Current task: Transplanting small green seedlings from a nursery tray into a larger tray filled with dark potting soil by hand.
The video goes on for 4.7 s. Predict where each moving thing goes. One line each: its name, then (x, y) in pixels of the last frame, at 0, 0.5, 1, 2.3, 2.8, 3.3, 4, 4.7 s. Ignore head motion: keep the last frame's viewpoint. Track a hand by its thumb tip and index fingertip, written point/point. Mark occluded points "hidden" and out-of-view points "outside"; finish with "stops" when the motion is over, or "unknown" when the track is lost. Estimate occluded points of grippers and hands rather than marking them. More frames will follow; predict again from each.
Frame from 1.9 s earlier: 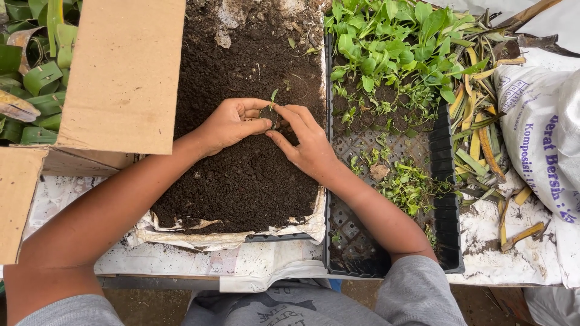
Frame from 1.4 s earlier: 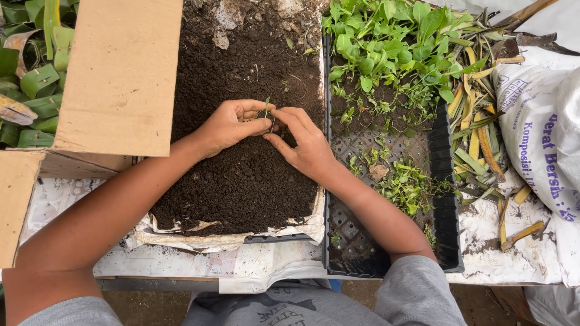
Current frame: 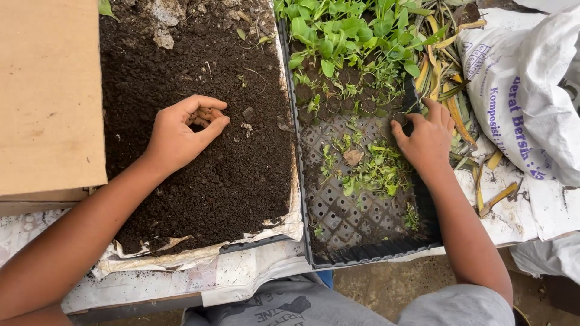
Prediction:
small rolled green leaf pot: hidden hidden hidden hidden hidden hidden (219, 152) (233, 118)
left hand: (222, 120)/(224, 105) (211, 102)/(210, 93) (214, 109)/(214, 99) outside/(36, 142) unknown
right hand: (396, 120)/(408, 117) (304, 226)/(281, 175) unknown

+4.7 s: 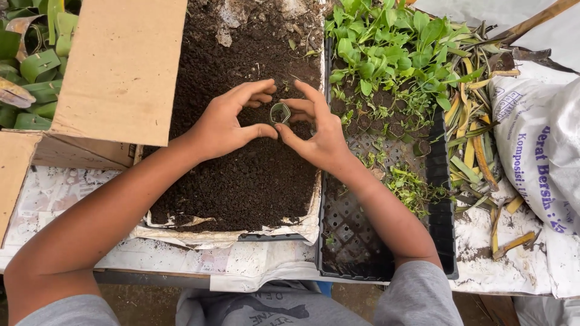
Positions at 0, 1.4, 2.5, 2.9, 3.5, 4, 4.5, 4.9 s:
small rolled green leaf pot: (280, 113) (257, 116) (257, 113) (258, 111) (257, 111) (261, 114) stops
left hand: (276, 127)/(272, 81) (260, 131)/(259, 94) (258, 126)/(256, 87) (258, 126)/(256, 90) (258, 122)/(260, 96) (260, 125)/(270, 89) (258, 123)/(272, 91) (246, 126)/(270, 93)
right hand: (280, 128)/(299, 82) (274, 121)/(265, 106) (262, 113)/(256, 97) (272, 95)/(270, 93) (277, 108)/(260, 112) (283, 112)/(283, 106) (272, 166)/(268, 152) (274, 163)/(271, 155)

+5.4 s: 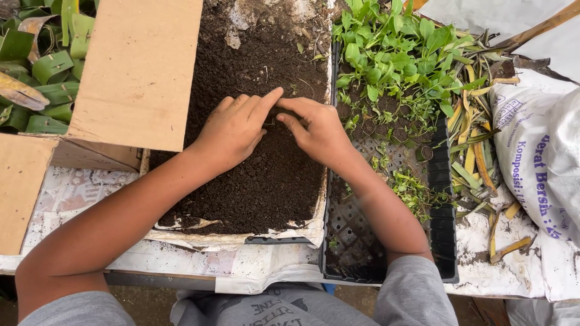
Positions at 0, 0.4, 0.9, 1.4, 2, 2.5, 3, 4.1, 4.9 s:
small rolled green leaf pot: (273, 119) (271, 116) (267, 113) (268, 109) (265, 112) (268, 113) (261, 119) (268, 114) (263, 113)
left hand: (260, 129)/(278, 88) (263, 126)/(274, 87) (273, 120)/(265, 89) (259, 97)/(265, 92) (257, 94)/(264, 91) (256, 97)/(265, 91) (269, 117)/(271, 104) (263, 122)/(264, 87) (267, 129)/(266, 88)
right hand: (282, 114)/(274, 98) (294, 124)/(281, 106) (287, 172)/(284, 165) (284, 111)/(271, 87) (269, 140)/(271, 100) (284, 115)/(280, 103) (299, 104)/(302, 82) (280, 118)/(279, 77) (259, 135)/(266, 111)

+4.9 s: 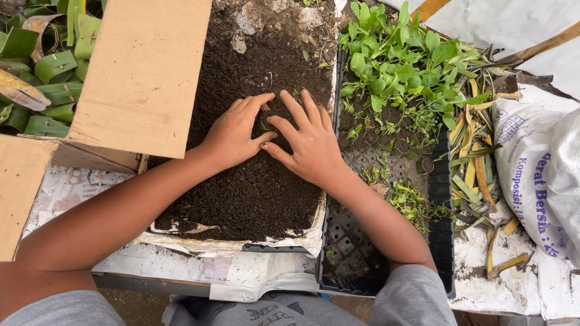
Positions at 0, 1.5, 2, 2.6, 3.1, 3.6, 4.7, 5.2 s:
tangled bunch of loose seedlings: (410, 204) (410, 204) (410, 204) (410, 204) (398, 192) (396, 203) (389, 198) (389, 198)
left hand: (271, 137)/(271, 96) (273, 139)/(267, 94) (264, 116)/(269, 106) (268, 117)/(272, 105) (273, 125)/(275, 102) (272, 124)/(278, 106) (274, 128)/(278, 103) (277, 114)/(277, 93)
right hand: (262, 144)/(271, 119) (305, 114)/(295, 102) (326, 127)/(327, 124) (404, 184)/(405, 178) (404, 197)/(406, 184) (420, 196)/(418, 188) (430, 216)/(431, 205) (425, 202)/(430, 195)

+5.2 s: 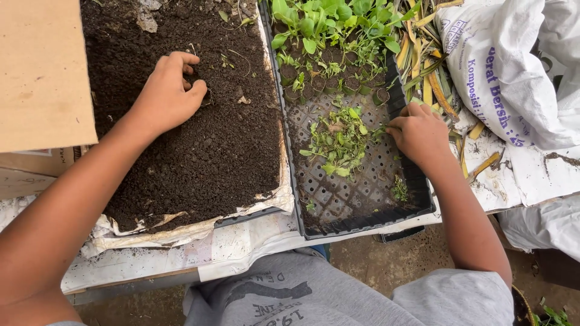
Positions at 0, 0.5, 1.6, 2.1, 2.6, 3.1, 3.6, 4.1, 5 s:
small green seedling: (378, 133) (376, 127) (206, 100) (200, 63) (187, 82) (184, 77) (186, 82) stops
left hand: (203, 83)/(198, 62) (229, 93)/(236, 82) (219, 92)/(218, 86) (219, 96)/(193, 56) (206, 85)/(168, 42) (199, 81)/(155, 42) (197, 83)/(151, 41) (194, 86)/(161, 45) (193, 87)/(175, 58)
right hand: (387, 132)/(392, 125) (383, 120)/(384, 114) (226, 104)/(224, 89) (220, 84)/(219, 78) (218, 95)/(219, 92) (230, 154)/(220, 118) (206, 106)/(199, 89) (229, 117)/(218, 75) (218, 97)/(207, 68)

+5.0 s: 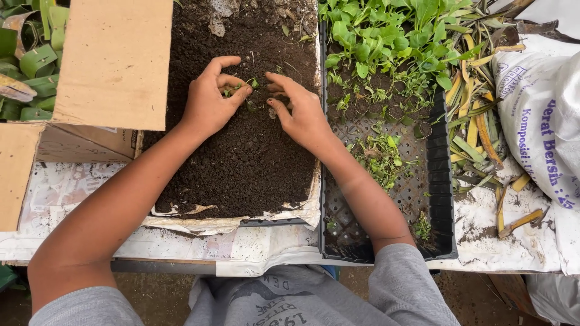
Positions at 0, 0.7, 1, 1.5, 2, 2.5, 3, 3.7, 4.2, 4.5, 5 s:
small green seedling: (244, 87) (239, 85) (238, 83) (239, 84) (242, 87) (243, 87) (249, 90) (250, 82) (255, 85) (257, 82) (262, 87)
left hand: (250, 90)/(240, 61) (249, 88)/(238, 61) (247, 88)/(239, 62) (246, 90)/(237, 64) (250, 99)/(239, 64) (249, 95)/(245, 66) (249, 101)/(252, 70) (252, 95)/(242, 70) (258, 113)/(256, 71) (253, 109)/(250, 67) (255, 96)/(236, 70)
right hand: (270, 103)/(266, 75) (251, 114)/(256, 95) (249, 116)/(254, 94) (251, 117)/(257, 93) (257, 115)/(262, 86) (268, 105)/(262, 92) (257, 111)/(259, 78) (275, 107)/(270, 90) (276, 103)/(259, 82) (272, 114)/(267, 71) (261, 113)/(276, 72)

